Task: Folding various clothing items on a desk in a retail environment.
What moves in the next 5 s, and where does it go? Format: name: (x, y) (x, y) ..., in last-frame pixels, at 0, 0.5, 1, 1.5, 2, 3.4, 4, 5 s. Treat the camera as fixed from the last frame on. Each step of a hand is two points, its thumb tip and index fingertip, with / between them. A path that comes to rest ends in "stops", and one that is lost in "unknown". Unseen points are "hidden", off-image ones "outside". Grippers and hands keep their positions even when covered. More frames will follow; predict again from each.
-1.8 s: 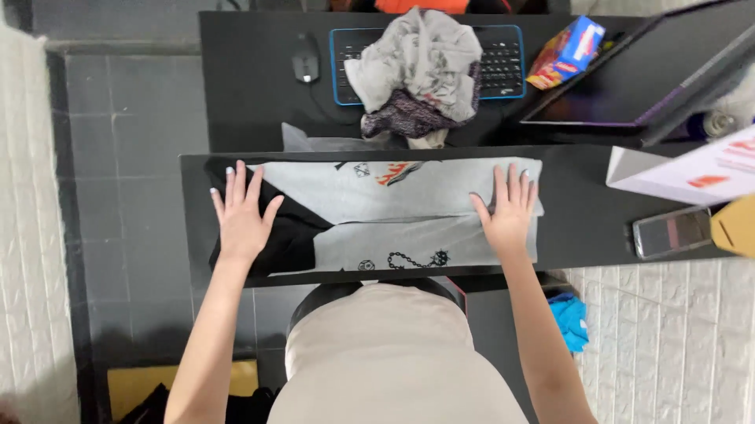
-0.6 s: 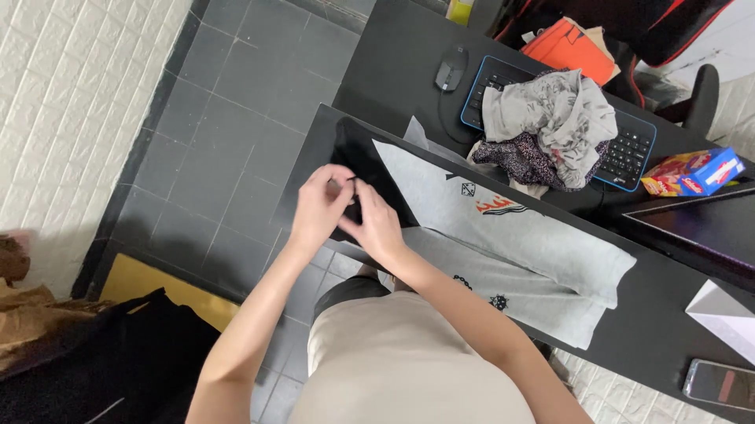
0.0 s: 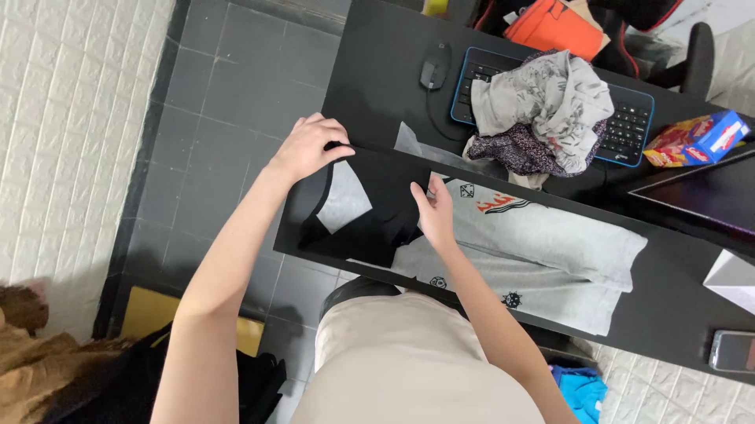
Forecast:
grey shirt with black sleeves: (472, 241) (470, 234) (465, 234) (459, 236) (438, 230) (419, 231) (424, 234) (500, 237)
left hand: (353, 152)/(347, 150) (358, 149)/(354, 135) (418, 233)/(434, 183) (425, 234)/(437, 185) (528, 228)/(518, 229) (319, 243)/(290, 242) (334, 244)/(327, 243) (511, 261)/(523, 244)
right hand: (411, 180)/(419, 170) (428, 187)/(439, 178) (577, 255)/(602, 262) (590, 275)/(609, 278) (512, 266)/(522, 241) (384, 179)/(381, 166) (361, 162)/(349, 138) (534, 260)/(529, 244)

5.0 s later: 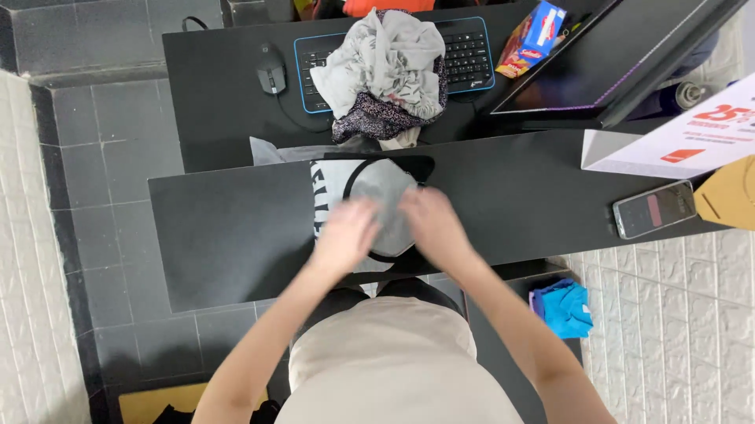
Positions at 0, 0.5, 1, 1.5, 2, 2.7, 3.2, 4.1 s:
grey shirt with black sleeves: (372, 210) (413, 222) (443, 253) outside outside outside (638, 404) (610, 400)
left hand: (382, 229)/(385, 209) (369, 236)/(348, 205) (357, 221)/(344, 212) (462, 318)/(458, 280) outside/(527, 410) (576, 405)/(566, 387) (555, 355)/(567, 345) (444, 329)/(441, 318)
right hand: (409, 218)/(397, 205) (446, 217)/(435, 209) (420, 249)/(433, 243) (481, 359)/(502, 345) outside outside/(546, 417) (547, 383)/(555, 385) (526, 405)/(525, 397)

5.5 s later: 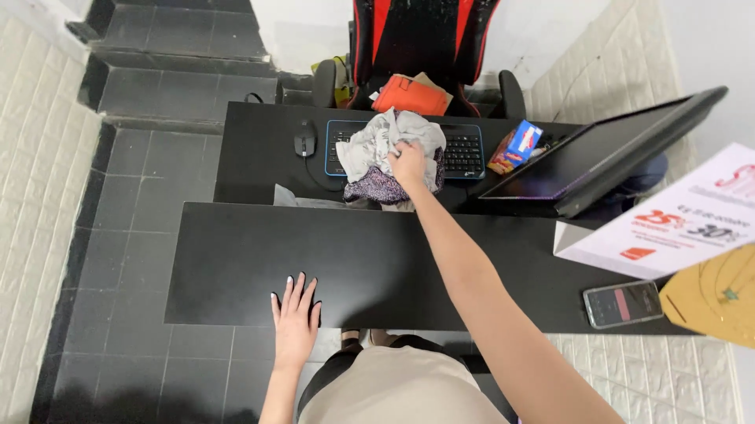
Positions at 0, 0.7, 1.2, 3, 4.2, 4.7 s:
grey graffiti-print T-shirt: (387, 141) (409, 142) (360, 209) (464, 217) (345, 263) (382, 266)
left hand: (317, 304)/(315, 281) (333, 203)/(339, 189) (250, 231)/(256, 199) (383, 55)/(398, 61) (235, 265)/(218, 252) (247, 232)/(232, 235)
right hand: (388, 151)/(393, 146) (496, 94)/(472, 83) (484, 223)/(466, 197) (429, 394)/(434, 369) (420, 251)/(441, 231) (438, 235)/(460, 212)

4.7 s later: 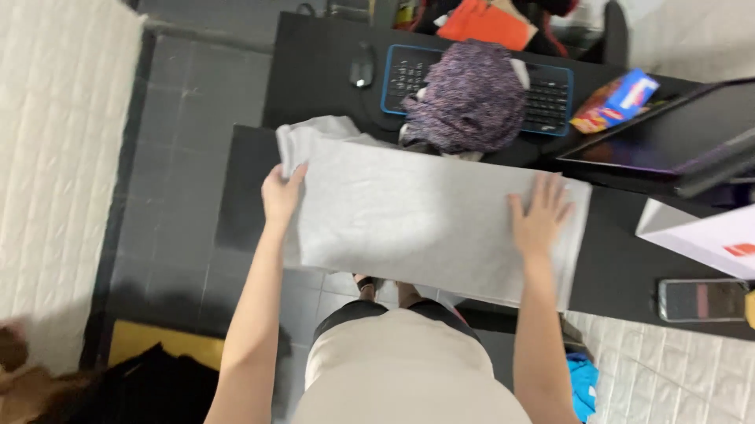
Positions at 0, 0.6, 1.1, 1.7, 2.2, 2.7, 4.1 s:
grey graffiti-print T-shirt: (431, 218) (421, 210) (420, 218) (412, 218) (404, 218) (404, 220) (402, 242)
left hand: (302, 165)/(286, 166) (335, 171)/(309, 147) (308, 192)/(294, 175) (239, 246)/(236, 249) (314, 214)/(290, 184) (283, 221)/(277, 208) (278, 317)/(274, 304)
right hand: (511, 195)/(541, 172) (496, 211)/(528, 188) (527, 225)/(549, 216) (556, 288)/(565, 295) (491, 259)/(519, 239) (518, 280)/(527, 273) (528, 338)/(528, 340)

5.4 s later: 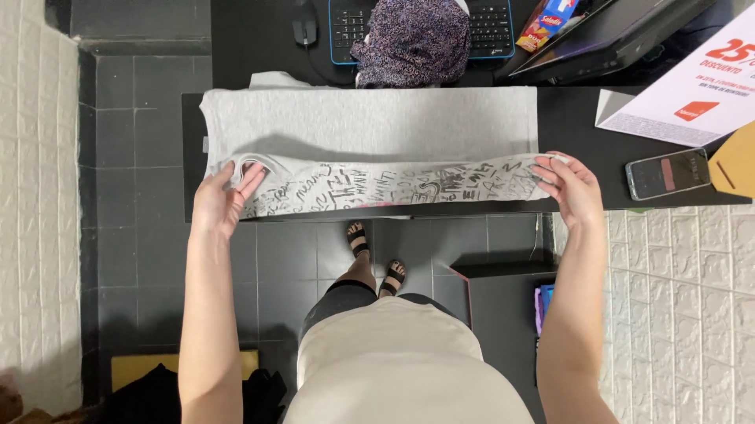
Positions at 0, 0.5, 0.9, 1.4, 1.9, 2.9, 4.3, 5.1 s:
left hand: (230, 167)/(235, 166) (230, 131)/(227, 127) (237, 203)/(211, 200) (220, 214)/(214, 220) (241, 121)/(223, 103) (348, 100)/(341, 98) (236, 183)/(244, 162) (273, 179)/(265, 185)
right hand: (552, 160)/(548, 153) (531, 139)/(548, 126) (519, 180)/(543, 174) (533, 195)/(543, 204) (518, 151)/(523, 150) (406, 75)/(409, 88) (535, 132)/(528, 126) (534, 150)/(531, 146)

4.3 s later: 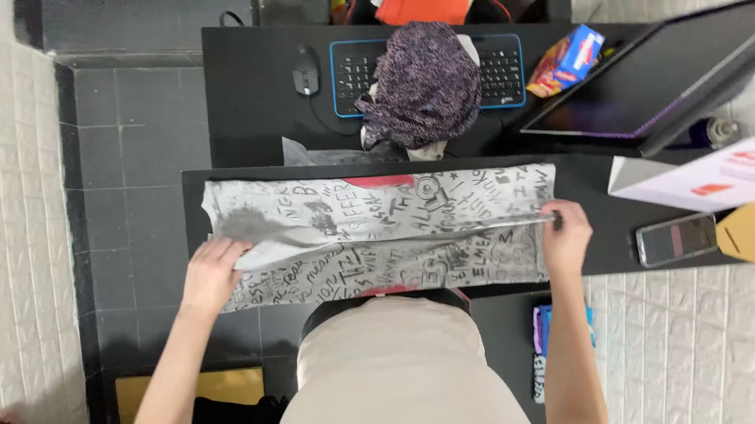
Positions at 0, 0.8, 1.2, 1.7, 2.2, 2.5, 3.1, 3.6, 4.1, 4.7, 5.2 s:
grey graffiti-print T-shirt: (380, 236) (382, 233) (373, 234) (365, 242) (331, 239) (329, 240) (322, 244) (338, 236) (357, 240) (405, 224) (421, 216)
left hand: (243, 266)/(251, 247) (283, 273)/(275, 277) (321, 239)/(305, 206) (368, 237)/(377, 220) (380, 202)/(370, 193) (360, 202)/(350, 183) (242, 282)/(201, 293) (248, 284)/(233, 289) (361, 306)/(356, 286) (430, 254)/(423, 232) (380, 213)/(372, 190)
right hand: (552, 215)/(545, 212) (550, 230)/(547, 226) (517, 215)/(540, 219) (493, 224)/(501, 204) (387, 254)/(381, 225) (372, 260)/(370, 236) (270, 228)/(256, 216) (240, 193)/(227, 196) (358, 177)/(336, 182) (449, 188)/(437, 186) (445, 257)/(439, 250)

